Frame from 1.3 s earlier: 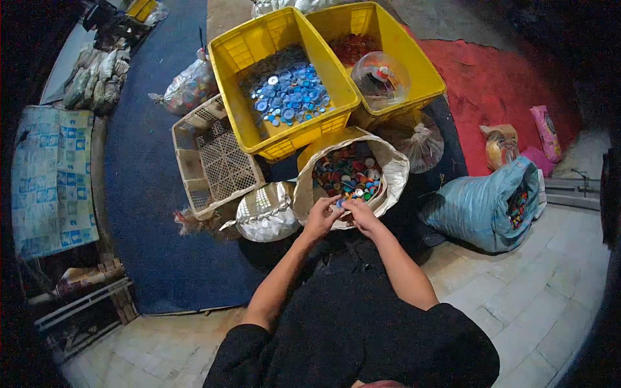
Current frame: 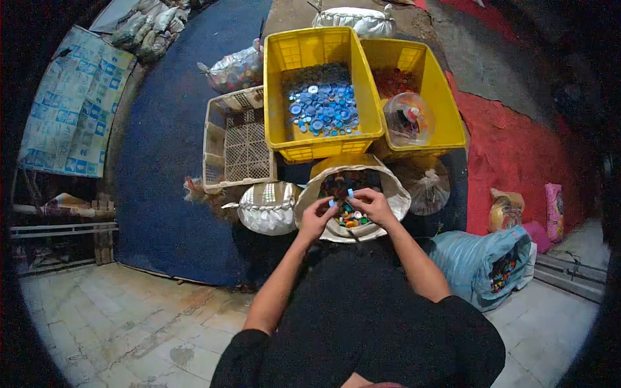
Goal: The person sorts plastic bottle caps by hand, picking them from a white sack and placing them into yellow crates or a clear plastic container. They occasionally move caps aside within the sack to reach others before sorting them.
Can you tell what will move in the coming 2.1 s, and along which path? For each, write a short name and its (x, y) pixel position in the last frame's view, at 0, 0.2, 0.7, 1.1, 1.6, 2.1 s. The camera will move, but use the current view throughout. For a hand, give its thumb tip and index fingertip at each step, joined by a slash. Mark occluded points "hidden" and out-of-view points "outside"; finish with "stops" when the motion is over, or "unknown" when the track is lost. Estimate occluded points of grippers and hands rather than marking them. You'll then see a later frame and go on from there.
light blue bottle cap: (350, 193) (353, 197) (336, 212) (317, 226) (333, 230) (362, 193)
left hand: (336, 208)/(334, 199) (354, 203)/(353, 192) (341, 214)/(338, 212) (319, 227)/(319, 228) (336, 230)/(333, 228) (364, 199)/(363, 191)
right hand: (352, 202)/(354, 198) (360, 209)/(359, 202) (369, 216)/(370, 207) (363, 195)/(363, 190) (361, 192)/(365, 189) (392, 195)/(391, 187)

